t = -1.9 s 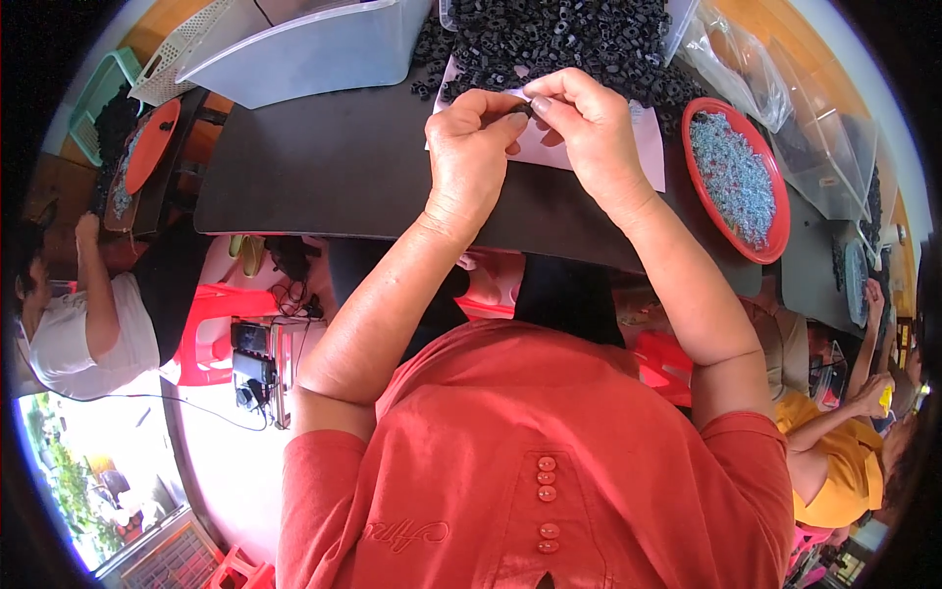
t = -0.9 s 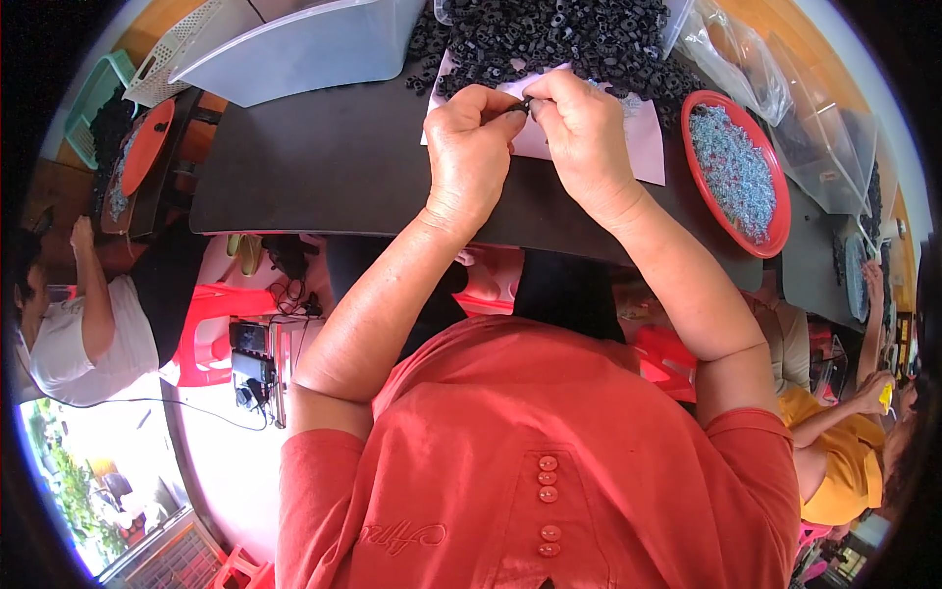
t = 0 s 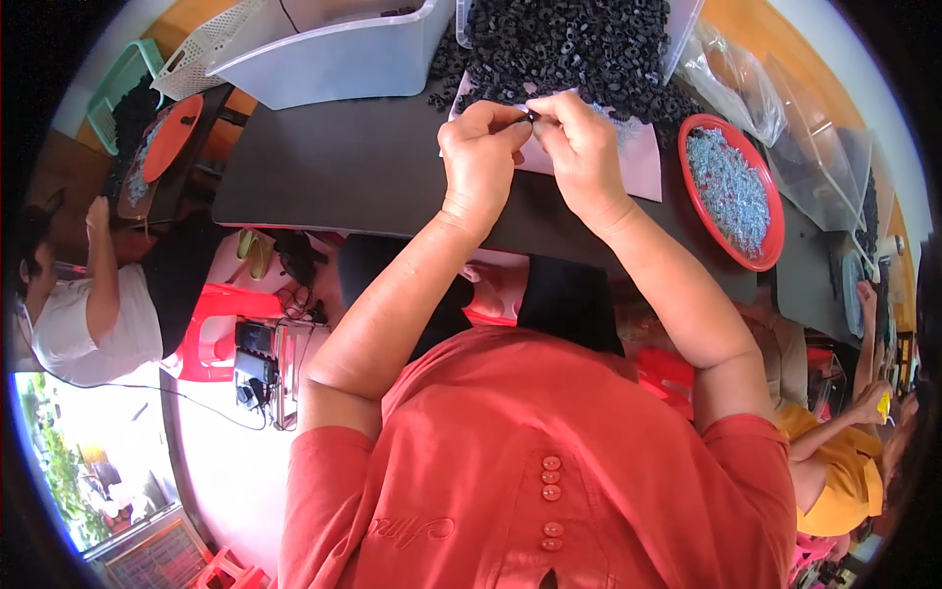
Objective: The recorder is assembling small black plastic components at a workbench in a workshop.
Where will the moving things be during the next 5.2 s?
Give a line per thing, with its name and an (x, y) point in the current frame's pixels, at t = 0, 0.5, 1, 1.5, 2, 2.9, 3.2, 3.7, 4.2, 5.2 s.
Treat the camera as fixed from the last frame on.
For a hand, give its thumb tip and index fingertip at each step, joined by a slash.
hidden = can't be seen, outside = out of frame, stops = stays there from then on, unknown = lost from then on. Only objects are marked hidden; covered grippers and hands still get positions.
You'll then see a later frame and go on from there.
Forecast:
left hand: (523, 128)/(520, 123) (530, 130)/(534, 131) (436, 31)/(429, 38) (385, 46)/(386, 35) (484, 133)/(485, 122) (499, 104)/(501, 92) (490, 104)/(496, 97) (575, 158)/(579, 142) (543, 216)/(552, 194) (531, 122)/(528, 131)
right hand: (538, 127)/(537, 108) (531, 139)/(540, 118) (527, 132)/(540, 101) (510, 117)/(495, 97) (615, 100)/(609, 81) (609, 130)/(608, 125) (611, 127)/(602, 122) (615, 110)/(609, 102) (616, 106)/(615, 101) (549, 141)/(540, 140)

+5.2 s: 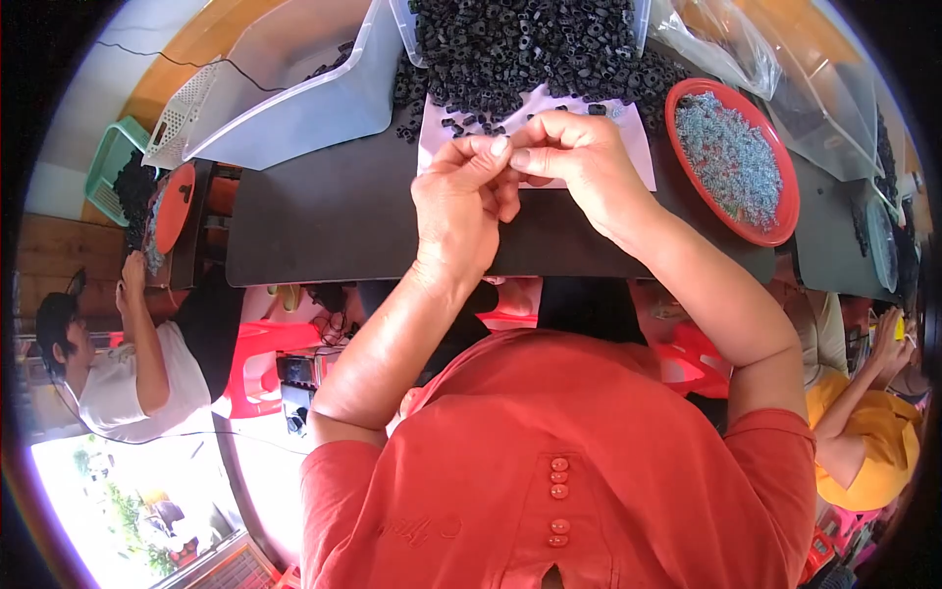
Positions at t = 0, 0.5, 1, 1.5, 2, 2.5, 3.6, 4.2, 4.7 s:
small black plastic part: hidden hidden (522, 117) (489, 151) stops
left hand: (496, 137)/(496, 146) (474, 122)/(479, 107) (520, 129)/(518, 120) (487, 155)/(487, 150) stops
right hand: (518, 154)/(510, 154) (542, 110)/(540, 110) (532, 110)/(530, 111) (562, 92)/(555, 85) (542, 117)/(542, 113) (493, 131)/(500, 133) (501, 143)/(497, 134) stops

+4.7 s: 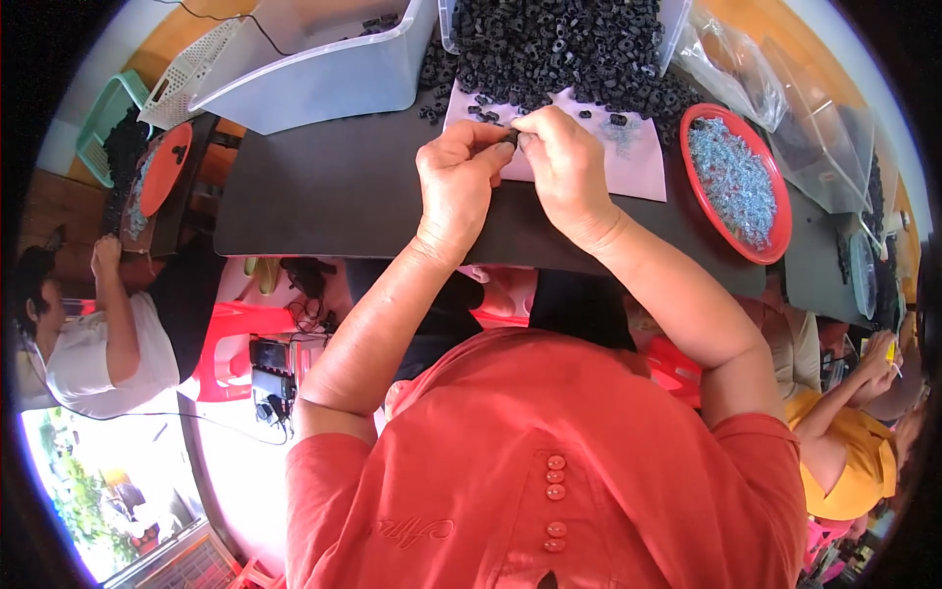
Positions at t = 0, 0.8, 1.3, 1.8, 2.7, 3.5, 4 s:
left hand: (511, 147)/(507, 140) (509, 149)/(508, 142) (512, 142)/(510, 135) (510, 137)/(510, 132) (504, 129)/(510, 124) (513, 136)/(514, 128) (512, 135)/(515, 130)
right hand: (525, 140)/(525, 132) (529, 141)/(527, 132) (525, 134)/(525, 125) (528, 126)/(525, 125) stops

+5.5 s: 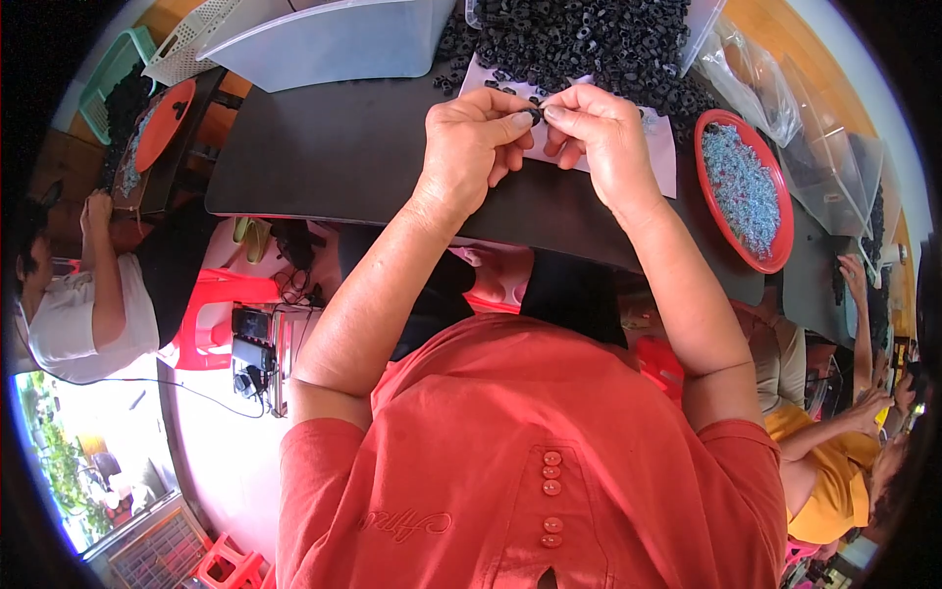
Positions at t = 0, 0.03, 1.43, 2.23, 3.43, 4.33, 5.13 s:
left hand: (526, 115)/(529, 115) (526, 116)/(529, 116) (532, 126)/(532, 115) (533, 137)/(535, 126) (525, 118)/(528, 109) (520, 110)/(526, 106) (522, 108)/(529, 106)
right hand: (554, 106)/(547, 115) (553, 107)/(546, 115) (554, 117)/(551, 112) (548, 126)/(549, 120) (548, 108)/(546, 104) (552, 106)/(548, 105) (556, 103)/(551, 103)

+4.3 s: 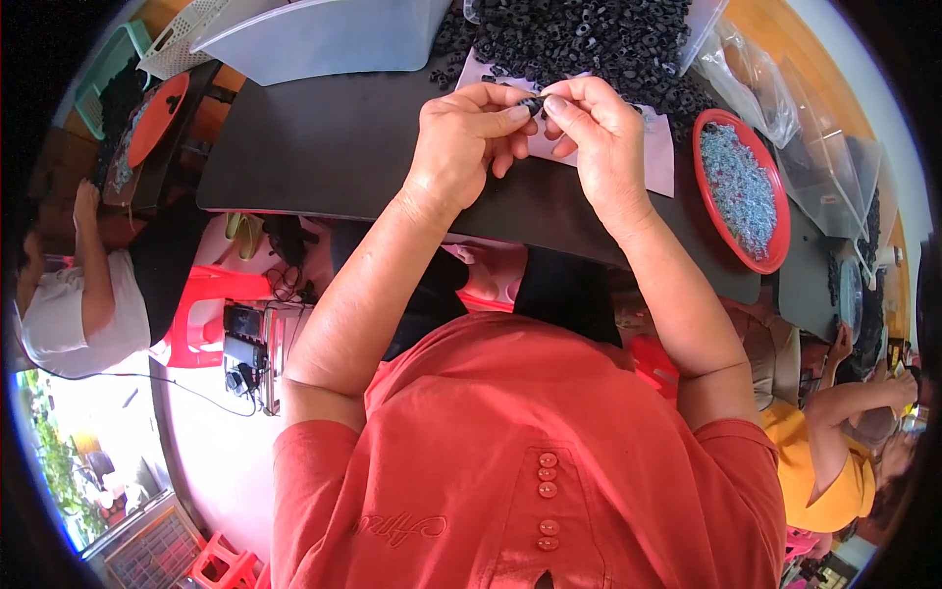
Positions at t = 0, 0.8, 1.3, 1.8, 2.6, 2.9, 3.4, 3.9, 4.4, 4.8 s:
left hand: (518, 105)/(524, 101) (520, 103)/(528, 101) (520, 101)/(528, 99) (523, 104)/(529, 99) (527, 120)/(533, 109) stops
right hand: (551, 101)/(547, 100) (555, 98)/(550, 98) (556, 96)/(552, 96) (551, 103)/(549, 103) (553, 118)/(551, 110) (552, 112)/(547, 105) (553, 110)/(556, 107) (552, 120)/(549, 109) (547, 119)/(544, 110) (543, 117)/(538, 111)

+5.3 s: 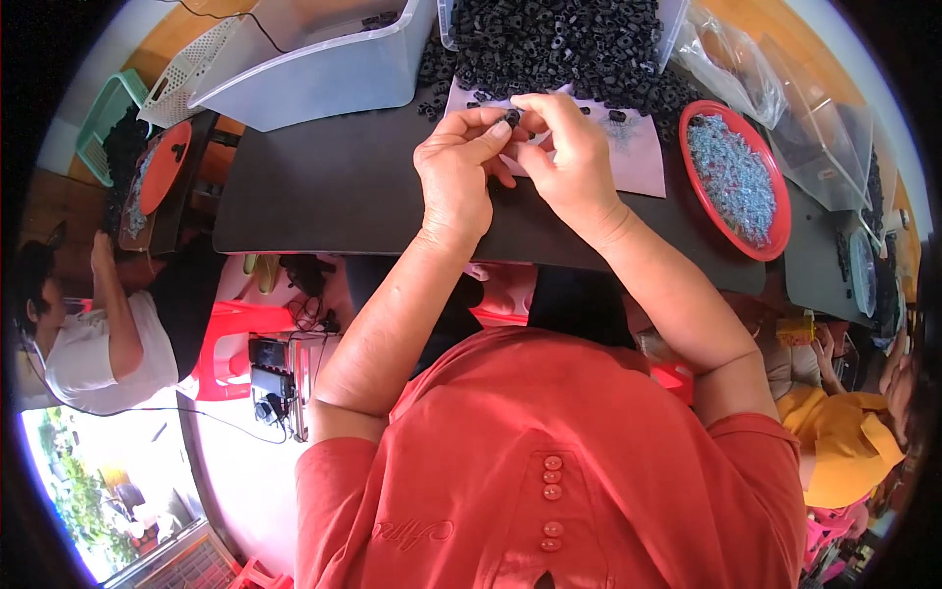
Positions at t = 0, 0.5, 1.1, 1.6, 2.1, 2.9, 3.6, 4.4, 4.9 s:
left hand: (505, 124)/(506, 120) (505, 120)/(511, 125) (505, 136)/(514, 144) outside (593, 101)/(594, 94) (557, 98)/(561, 93) (531, 157)/(535, 140) (549, 162)/(541, 150) (548, 161)/(539, 148)
right hand: (523, 136)/(521, 112) (516, 145)/(520, 117) (512, 163)/(530, 153) (612, 126)/(601, 117) (638, 112)/(634, 108) (605, 136)/(601, 127) (595, 127)/(588, 119) (562, 138)/(566, 134) (568, 146)/(563, 139)

